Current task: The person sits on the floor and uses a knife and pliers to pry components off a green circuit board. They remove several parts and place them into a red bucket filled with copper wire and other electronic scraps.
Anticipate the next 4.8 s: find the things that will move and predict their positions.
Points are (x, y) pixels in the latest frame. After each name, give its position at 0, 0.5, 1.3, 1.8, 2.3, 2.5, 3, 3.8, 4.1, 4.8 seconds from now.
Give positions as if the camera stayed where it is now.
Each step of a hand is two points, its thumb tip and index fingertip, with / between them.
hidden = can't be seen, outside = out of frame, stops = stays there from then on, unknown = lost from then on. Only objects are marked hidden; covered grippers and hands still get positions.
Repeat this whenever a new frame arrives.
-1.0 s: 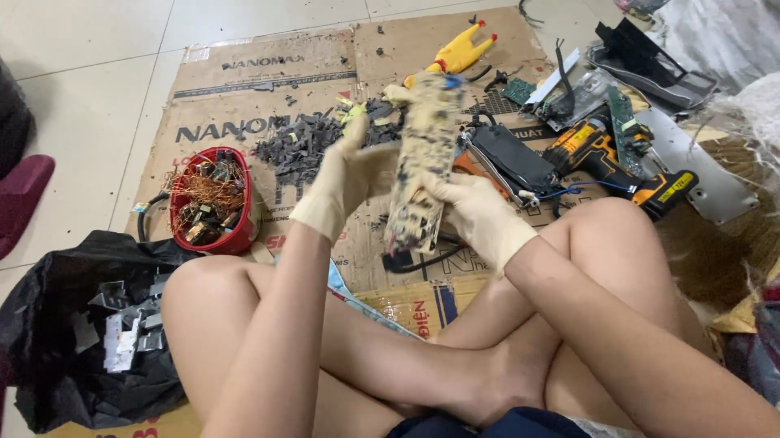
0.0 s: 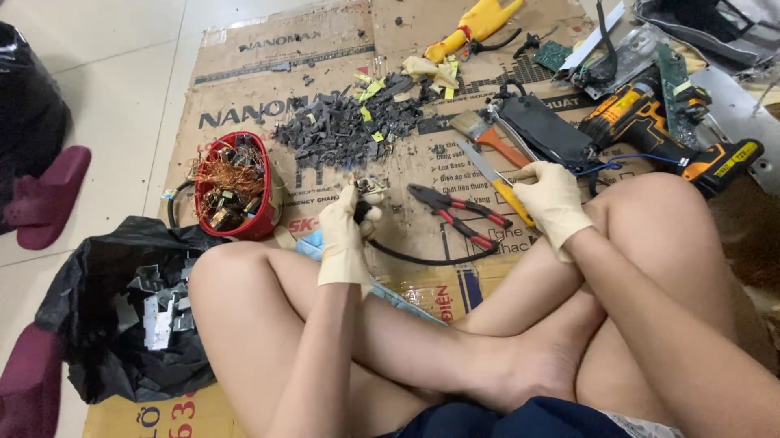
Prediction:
beige circuit board with black cable: (369, 191) (363, 187) (459, 131) (504, 147) (451, 159) (456, 152) (447, 148) (445, 145) (450, 144) (435, 152)
red and black pliers: (451, 213) (452, 209) (562, 162) (593, 185) (486, 202) (456, 212) (445, 215) (458, 204) (448, 201) (435, 200)
left hand: (350, 186)/(370, 197) (345, 196)/(370, 206) (441, 144)/(450, 165) (467, 168)/(462, 182) (401, 175)/(401, 185) (401, 171)/(407, 178) (385, 163)/(386, 174) (397, 178)/(396, 172) (399, 175)/(399, 166) (388, 183)/(388, 175)
right hand: (510, 188)/(515, 180) (453, 242)/(477, 206) (555, 161)/(559, 174) (581, 187)/(588, 193) (489, 182)/(507, 210) (460, 191)/(478, 222) (453, 195)/(477, 219) (476, 193)/(479, 200) (464, 191)/(477, 200) (433, 195)/(464, 206)

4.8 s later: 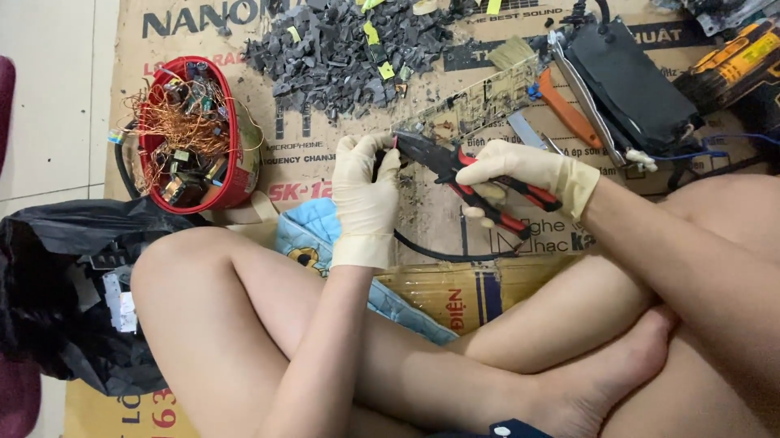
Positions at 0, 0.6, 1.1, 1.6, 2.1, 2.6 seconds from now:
beige circuit board with black cable: (469, 107) (466, 111) (471, 133) (473, 152) (493, 167) (498, 156)
red and black pliers: (461, 174) (471, 170) (456, 174) (445, 178) (451, 188) (453, 172)
left hand: (395, 152)/(395, 141) (403, 150)/(405, 128) (395, 156)/(406, 139) (388, 149)/(396, 141) (394, 158)/(406, 149) (399, 150)/(405, 133)
right hand: (459, 179)/(503, 199) (482, 180)/(522, 217) (459, 188)/(503, 215) (447, 177)/(423, 202) (447, 212)/(446, 223) (459, 184)/(471, 219)

